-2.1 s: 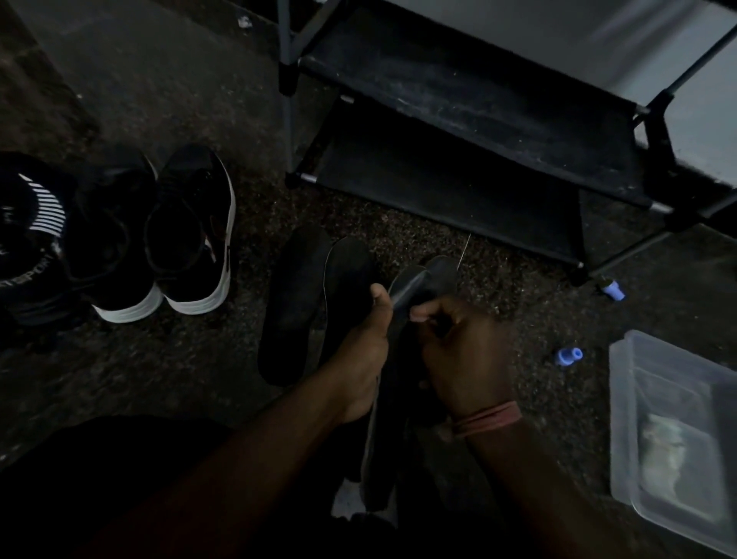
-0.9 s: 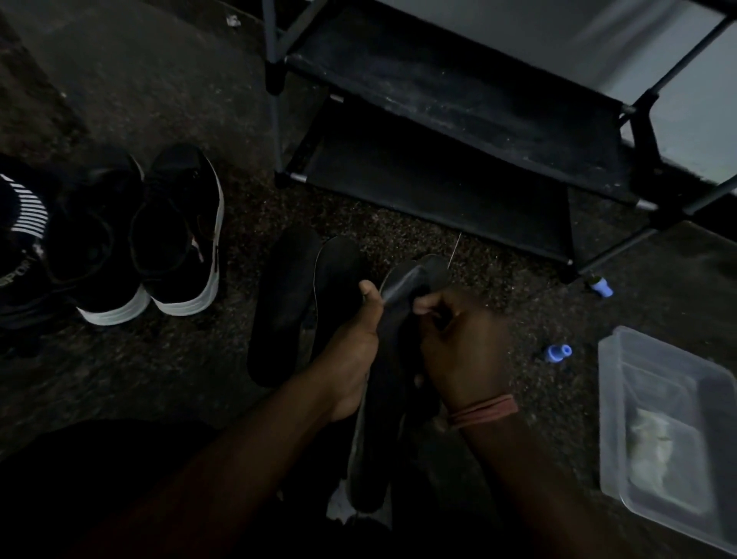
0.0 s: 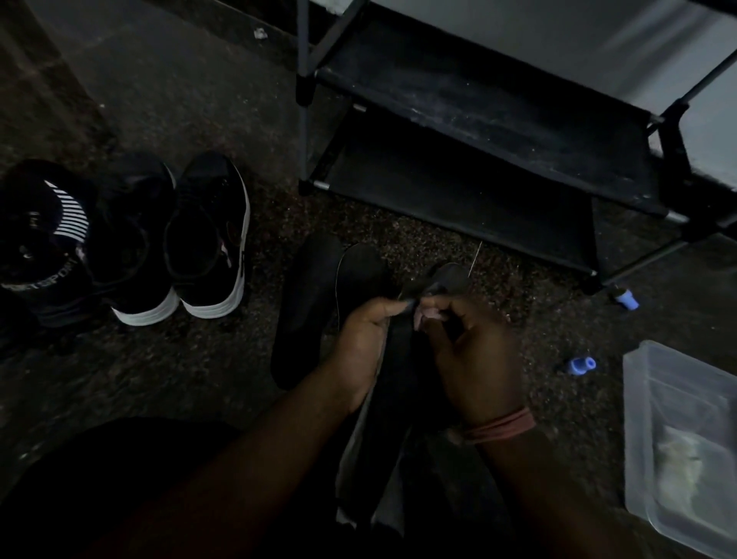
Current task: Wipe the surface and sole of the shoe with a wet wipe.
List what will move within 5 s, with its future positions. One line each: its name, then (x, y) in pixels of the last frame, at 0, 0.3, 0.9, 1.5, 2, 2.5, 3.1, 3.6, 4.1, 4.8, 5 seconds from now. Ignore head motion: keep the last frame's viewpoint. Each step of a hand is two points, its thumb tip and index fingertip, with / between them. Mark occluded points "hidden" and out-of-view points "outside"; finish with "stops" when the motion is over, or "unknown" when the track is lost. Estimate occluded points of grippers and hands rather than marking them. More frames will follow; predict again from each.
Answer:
dark insole with pale edge: (388, 403) (382, 398) (388, 409) (397, 428) (390, 414) (391, 418) (399, 412) (426, 392) (407, 384) (397, 355) (399, 361)
crumpled wet wipe: (426, 313) (399, 335) (430, 315) (438, 318) (421, 322) (435, 321) (435, 321) (454, 312) (409, 331) (425, 326) (425, 314)
left hand: (406, 309)/(442, 313) (380, 287)/(425, 313) (407, 297)/(442, 331) (419, 311)/(454, 333) (396, 292)/(437, 335) (399, 295)/(438, 333) (424, 298)/(452, 329) (412, 302)/(440, 311) (381, 280)/(425, 293) (356, 267)/(410, 283) (382, 283)/(408, 272)
right hand: (431, 316)/(421, 304) (395, 338)/(383, 326) (431, 316)/(423, 313) (429, 316)/(431, 315) (419, 325)/(413, 314) (430, 324)/(425, 319) (426, 325)/(423, 328) (456, 311)/(450, 315) (405, 336)/(401, 333) (422, 323)/(418, 313) (424, 315)/(414, 293)

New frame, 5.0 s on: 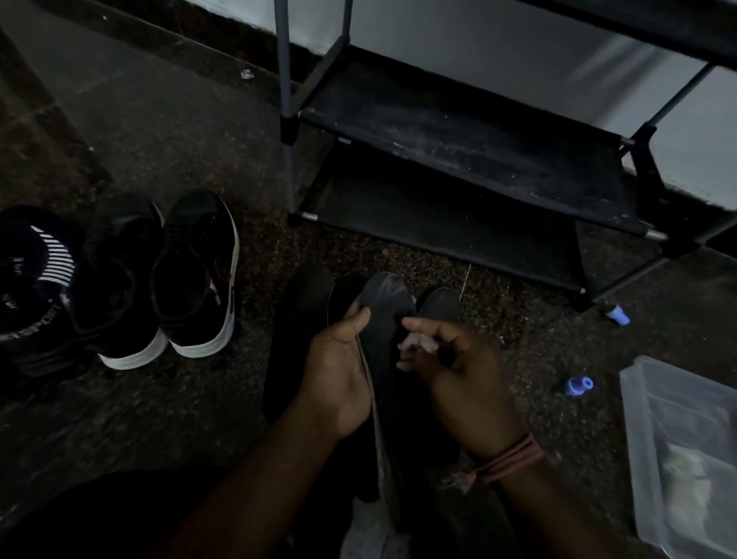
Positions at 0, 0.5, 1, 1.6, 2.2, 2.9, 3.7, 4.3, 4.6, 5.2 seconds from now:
dark insole with pale edge: (394, 394) (397, 423) (399, 438) (416, 446) (417, 449) (416, 451) (409, 450) (395, 401) (405, 381) (383, 359)
crumpled wet wipe: (417, 345) (381, 360) (391, 349) (435, 333) (428, 341) (436, 335) (396, 349) (432, 411) (433, 371) (356, 505)
left hand: (372, 315)/(399, 301) (353, 298)/(409, 302) (372, 310)/(420, 312) (401, 323)/(443, 347) (391, 322)/(439, 336) (396, 322)/(442, 347) (374, 315)/(427, 328) (325, 296)/(394, 312) (395, 335)/(445, 353) (366, 316)/(429, 334)
right hand: (416, 346)/(405, 325) (386, 367)/(378, 353) (387, 353)/(379, 343) (431, 335)/(428, 340) (429, 345)/(423, 345) (431, 343)/(428, 348) (399, 353)/(394, 353) (427, 385)/(425, 406) (429, 357)/(426, 373) (344, 480)/(351, 495)

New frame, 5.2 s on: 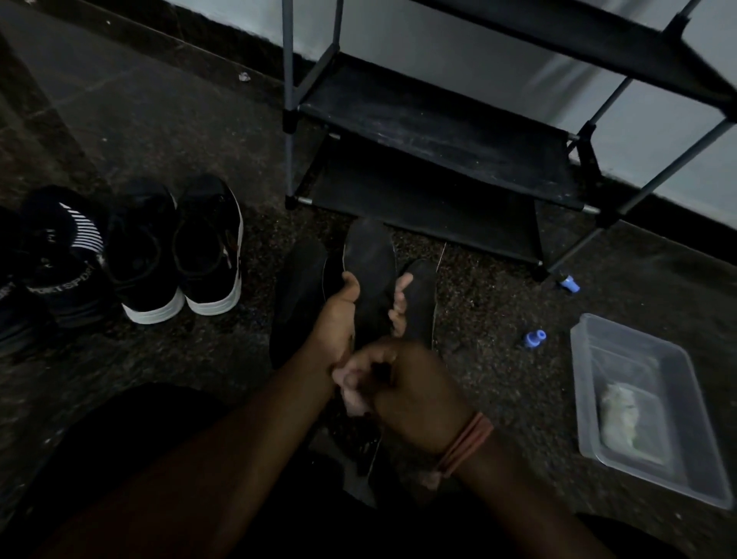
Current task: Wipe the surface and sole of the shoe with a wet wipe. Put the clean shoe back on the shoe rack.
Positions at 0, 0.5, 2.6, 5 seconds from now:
dark insole with pale edge: (371, 302) (363, 300) (441, 324) (425, 317)
crumpled wet wipe: (351, 392) (357, 349) (538, 360) (642, 438)
left hand: (356, 272)/(408, 287) (347, 282)/(399, 292) (543, 370)/(536, 360) (413, 355)/(389, 327)
right hand: (342, 375)/(347, 385) (364, 352)/(353, 353) (545, 349)/(535, 348) unknown

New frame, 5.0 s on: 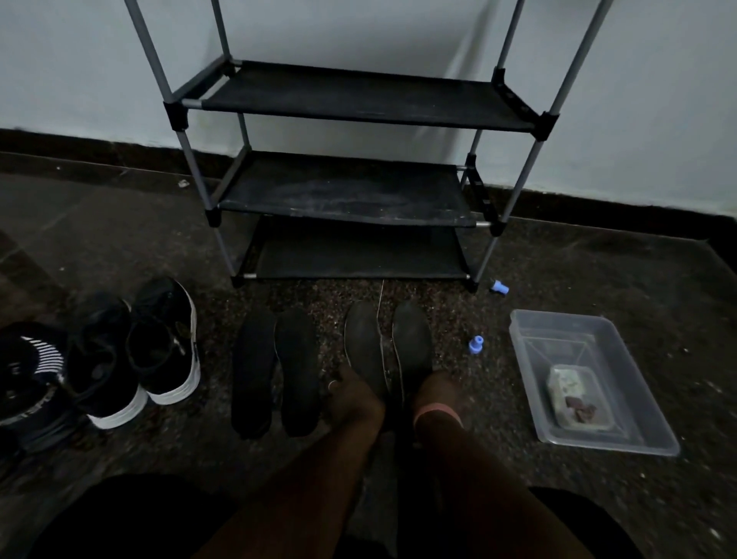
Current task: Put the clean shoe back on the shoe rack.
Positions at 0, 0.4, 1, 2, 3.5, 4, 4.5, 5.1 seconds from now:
dark insole with pale edge: (365, 352) (377, 354) (385, 237) (398, 201) stops
dark insole with pale edge: hidden (413, 354) (446, 240) (435, 204) stops
black insole: (253, 373) (253, 373) (253, 373) hidden hidden hidden (224, 251) (237, 197)
black insole: (298, 371) (298, 371) (298, 371) hidden hidden (298, 313) (304, 249) (325, 201)
left hand: (368, 389)/(342, 369) (364, 380)/(360, 375) (376, 266)/(370, 258) (396, 209)/(392, 208) unknown

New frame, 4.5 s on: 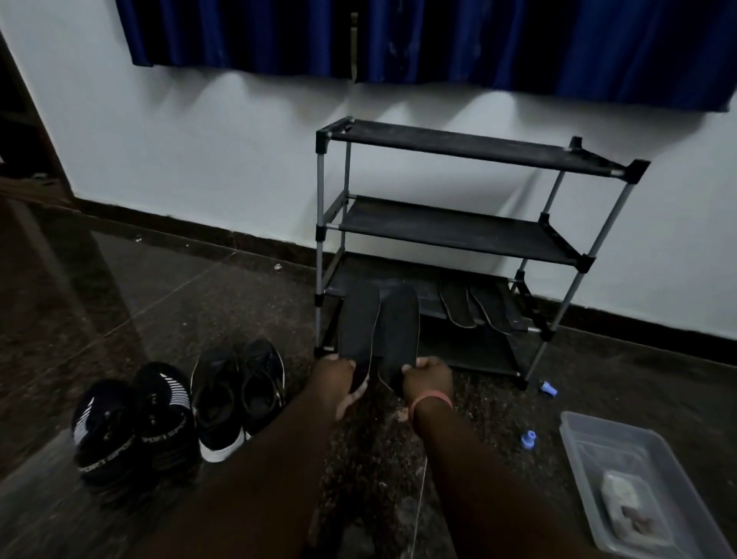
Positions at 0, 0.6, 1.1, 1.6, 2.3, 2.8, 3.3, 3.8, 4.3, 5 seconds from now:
black insole: (358, 330) (360, 295) (374, 281) (378, 281) (377, 288) stops
black insole: (398, 334) (411, 298) (406, 285) (405, 287) (407, 296) stops
small blue cap: (529, 439) (529, 439) (529, 439) (529, 439) (529, 439) (529, 439) (529, 439) (523, 435) (518, 431) (509, 413)
small blue cap: (549, 388) (549, 388) (549, 388) (549, 388) (549, 388) (549, 388) (549, 388) (549, 388) (543, 392) (534, 396)
left hand: (350, 365)/(357, 360) (355, 310)/(357, 305) (366, 289)/(367, 282) (374, 282)/(358, 275) (396, 311)/(389, 298) (483, 400)/(488, 395) (528, 436)/(521, 420) (534, 438)/(538, 433) (517, 436)/(521, 429) (510, 420)/(509, 413)
right hand: (405, 367)/(408, 367) (426, 308)/(425, 310) (411, 299)/(413, 300) (408, 292)/(418, 298) (431, 314)/(432, 324) (508, 421)/(505, 423) (544, 426)/(547, 423) (547, 390)/(546, 380) (537, 388)/(540, 378) (534, 403)/(532, 400)

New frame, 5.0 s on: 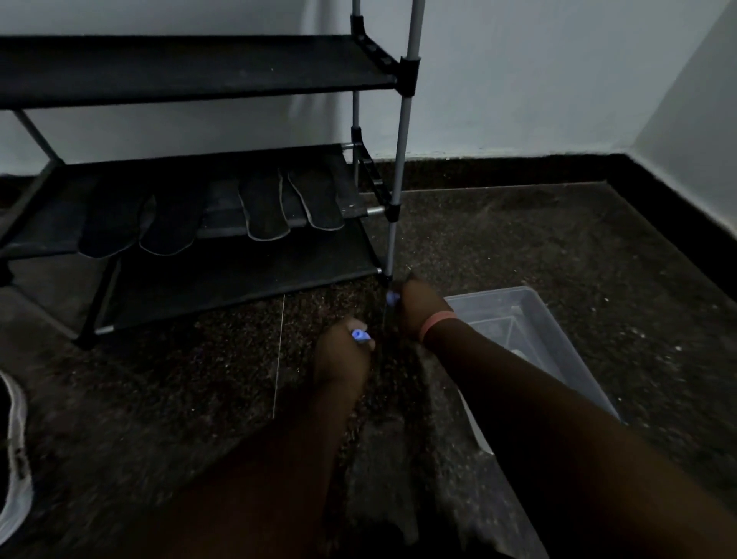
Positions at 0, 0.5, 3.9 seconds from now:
small blue cap: (360, 337) (460, 311) (410, 435)
small blue cap: (393, 299) (475, 313) (464, 330)
black sneaker with white sole: (11, 455) hidden (92, 374)
left hand: (369, 341)/(368, 330) (460, 312)/(453, 298) outside
right hand: (394, 307)/(393, 302) (481, 315)/(477, 308) outside

